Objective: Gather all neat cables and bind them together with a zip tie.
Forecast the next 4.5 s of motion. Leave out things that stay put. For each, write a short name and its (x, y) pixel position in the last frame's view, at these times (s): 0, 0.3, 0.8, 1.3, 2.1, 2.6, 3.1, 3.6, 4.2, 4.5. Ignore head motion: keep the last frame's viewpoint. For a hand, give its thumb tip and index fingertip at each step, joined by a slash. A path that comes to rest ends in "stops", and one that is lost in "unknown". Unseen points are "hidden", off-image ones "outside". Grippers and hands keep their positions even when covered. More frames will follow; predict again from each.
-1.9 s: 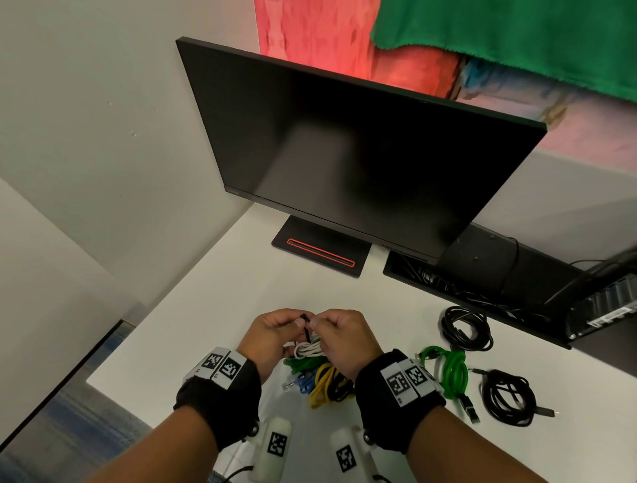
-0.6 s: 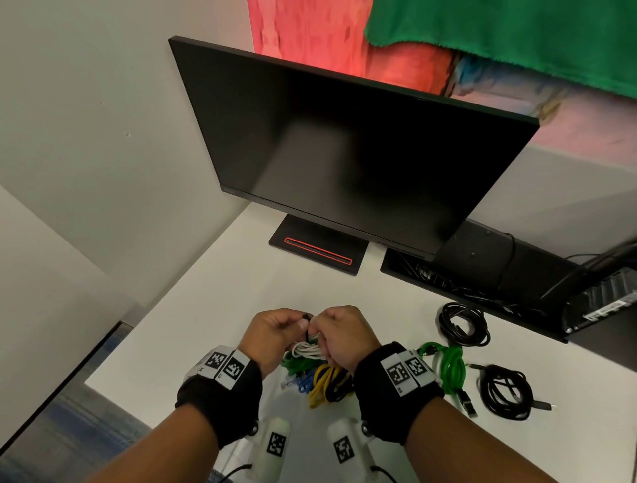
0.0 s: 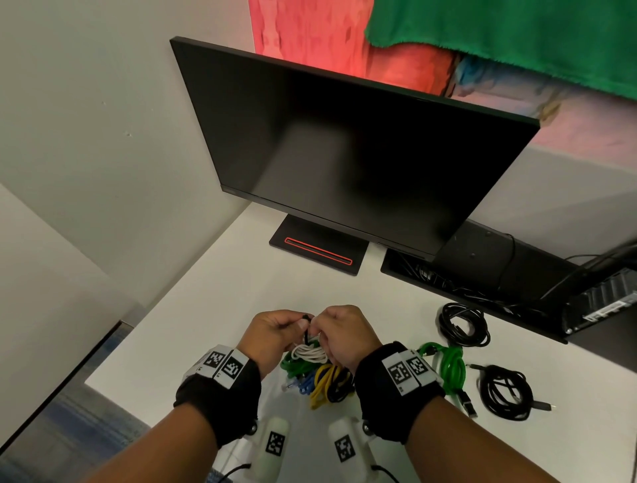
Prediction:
bundle of yellow, white, green and black cables: (316, 374) (315, 374) (314, 376) (315, 363) (313, 366) (296, 348) (280, 315) (283, 295) (290, 291) (291, 291)
black zip tie: (307, 323) (308, 322) (306, 313) (314, 313) (310, 296) (302, 286) (293, 276) (281, 267) (308, 257) (310, 256)
left hand: (305, 324)/(315, 321) (306, 325)/(318, 321) (310, 331)/(315, 347) (303, 311)/(311, 320) (321, 354)/(313, 341) (298, 341)/(298, 318) (278, 309)/(279, 280) (273, 294)/(279, 266) (286, 314)/(274, 267) (283, 316)/(269, 276)
right hand: (316, 325)/(313, 337) (316, 325)/(313, 338) (308, 312)/(311, 310) (311, 318)/(314, 321) (302, 329)/(311, 339) (287, 314)/(298, 327) (327, 332)/(326, 344) (338, 358)/(336, 367) (442, 317)/(455, 318) (444, 338)/(451, 335)

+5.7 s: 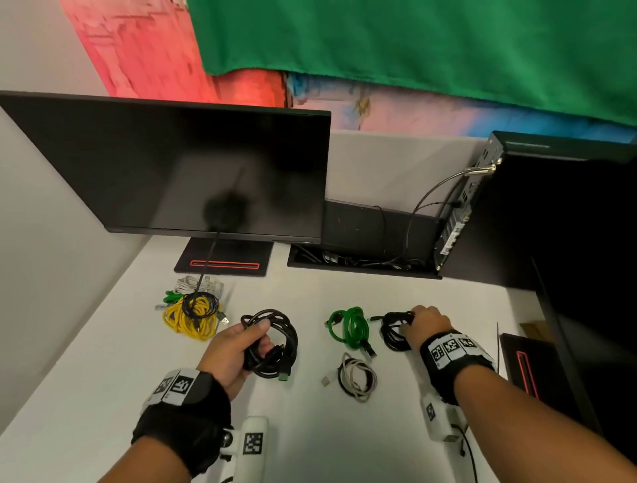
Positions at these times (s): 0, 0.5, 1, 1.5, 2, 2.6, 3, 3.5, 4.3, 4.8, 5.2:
coiled black cable: (270, 344) (261, 342) (281, 351) (253, 352) (241, 344) (255, 353) (245, 355) (256, 361) (257, 357) (281, 365) (285, 367)
coiled black cable: (397, 331) (394, 320) (286, 335) (258, 339) (246, 330) (248, 334) (246, 334) (261, 343) (258, 339) (285, 345) (289, 350)
coiled green cable: (349, 328) (349, 328) (349, 328) (343, 327) (328, 320) (264, 330) (255, 342) (268, 359) (257, 339) (285, 351) (289, 355)
coiled off-white and black cable: (356, 377) (356, 377) (356, 377) (356, 377) (356, 377) (356, 377) (356, 377) (349, 382) (276, 353) (297, 378) (302, 378)
black zip tie: (498, 345) (498, 345) (498, 345) (498, 345) (498, 345) (498, 345) (498, 345) (498, 345) (498, 345) (498, 345) (492, 396)
left hand: (267, 325)/(265, 330) (256, 321)/(262, 327) (295, 334)/(293, 330) (256, 344)/(256, 338) (243, 333)/(241, 334) (251, 312)/(270, 317) (253, 338)/(260, 327) (267, 363)/(271, 345) (260, 332)/(273, 336) (288, 370)/(293, 356) (293, 371)/(292, 358)
right hand: (406, 325)/(415, 318) (405, 312)/(410, 310) (297, 316)/(296, 313) (348, 326)/(345, 303) (335, 308)/(339, 314) (271, 310)/(273, 310) (282, 320)/(276, 307) (354, 371)/(361, 370) (277, 333)/(276, 333) (306, 355)/(304, 352) (487, 418)/(472, 422)

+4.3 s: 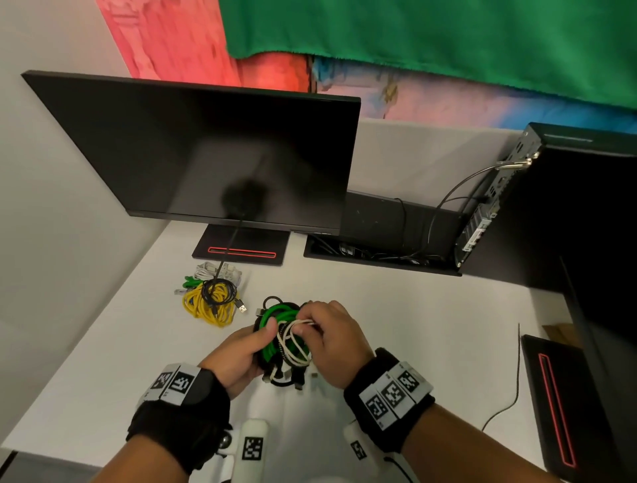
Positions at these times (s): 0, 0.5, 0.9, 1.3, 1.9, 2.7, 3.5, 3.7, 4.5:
coiled black cable: (278, 347) (299, 355) (302, 356) (284, 359) (267, 360) (260, 361) (262, 347) (258, 346) (260, 361)
coiled black cable: (279, 329) (303, 336) (306, 339) (287, 340) (270, 339) (266, 346) (280, 339) (276, 336) (281, 350)
coiled green cable: (277, 329) (307, 343) (310, 349) (289, 354) (268, 353) (271, 354) (289, 349) (282, 343) (294, 357)
coiled off-white and black cable: (297, 344) (319, 370) (322, 372) (304, 376) (282, 378) (288, 366) (299, 366) (296, 361) (309, 368)
black zip tie: (518, 383) (518, 383) (517, 400) (471, 412) (283, 375) (277, 358) (298, 352) (313, 360) (260, 320)
left hand: (280, 322)/(291, 326) (306, 361)/(310, 346) (310, 362)/(309, 349) (289, 368)/(293, 353) (286, 370)/(283, 346) (251, 370)/(270, 358) (244, 339)/(252, 340) (245, 327)/(251, 330) (268, 323)/(274, 318)
right hand: (297, 324)/(295, 323) (325, 347)/(323, 344) (507, 420)/(489, 423) (433, 402)/(430, 410) (294, 355)/(302, 362) (290, 357)/(289, 361) (317, 358)/(322, 358) (338, 367)/(315, 365) (288, 309)/(275, 313)

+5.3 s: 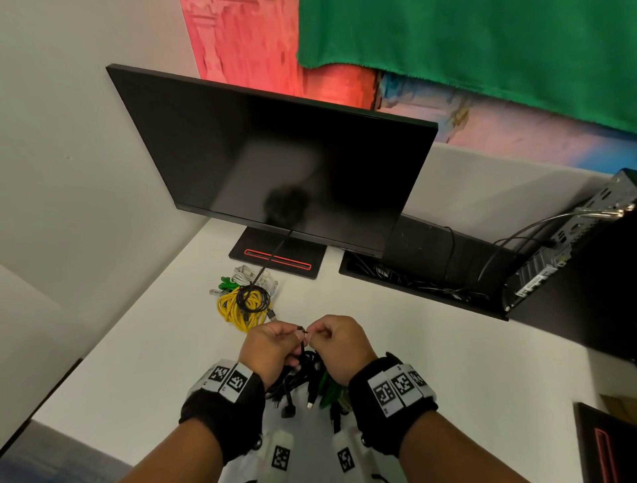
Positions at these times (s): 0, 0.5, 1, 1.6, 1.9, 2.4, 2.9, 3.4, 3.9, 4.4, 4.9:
coiled black cable: (287, 381) (288, 381) (288, 382) (289, 380) (289, 381) (282, 381) (279, 372) (312, 337) (309, 344) (304, 347) (314, 346)
coiled black cable: (311, 375) (311, 375) (311, 376) (310, 375) (310, 375) (308, 377) (304, 370) (321, 336) (314, 344) (311, 346) (323, 345)
coiled green cable: (329, 391) (329, 390) (330, 391) (329, 391) (329, 389) (330, 392) (319, 379) (316, 348) (307, 358) (308, 356) (315, 354)
coiled off-white and black cable: hidden hidden hidden hidden hidden hidden (338, 389) (328, 379) (310, 385) (307, 384) (313, 384)
black zip tie: (303, 337) (305, 334) (305, 335) (306, 334) (310, 335) (301, 346) (308, 329) (357, 310) (333, 335) (337, 319) (345, 301)
left hand: (298, 334)/(302, 338) (306, 334)/(305, 335) (305, 336)/(305, 336) (305, 334)/(305, 335) (304, 334)/(312, 336) (300, 346)/(301, 343) (294, 311)/(298, 312) (342, 369)/(322, 341) (307, 370)/(296, 348) (300, 370)/(301, 357) (309, 374)/(308, 361)
right hand: (310, 333)/(304, 336) (310, 331)/(307, 336) (310, 332)/(307, 335) (312, 330)/(308, 334) (311, 331)/(313, 321) (299, 344)/(297, 337) (326, 362)/(326, 362) (333, 334)/(336, 342) (319, 354)/(317, 360) (317, 337)/(316, 345) (331, 321)/(328, 325)

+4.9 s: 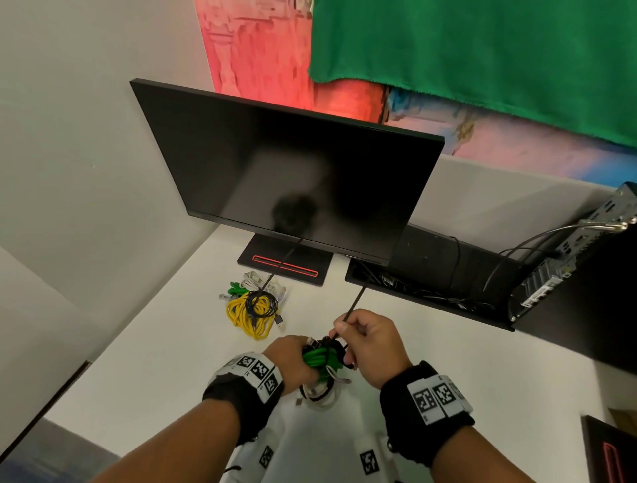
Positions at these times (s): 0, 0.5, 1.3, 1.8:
coiled black cable: (321, 352) (318, 359) (317, 332) (309, 310)
coiled black cable: (329, 351) (322, 359) (323, 336) (315, 314)
coiled green cable: (321, 359) (321, 368) (324, 346) (317, 323)
coiled off-white and black cable: (320, 389) (322, 395) (325, 366) (318, 343)
black zip tie: (352, 308) (341, 314) (384, 320) (354, 301)
left hand: (315, 380)/(315, 367) (319, 386)/(319, 370) (256, 323)/(243, 282) (263, 326)/(248, 281)
right hand: (338, 327)/(335, 331) (327, 346)/(334, 358) (344, 340)/(342, 339) (335, 312)/(337, 317)

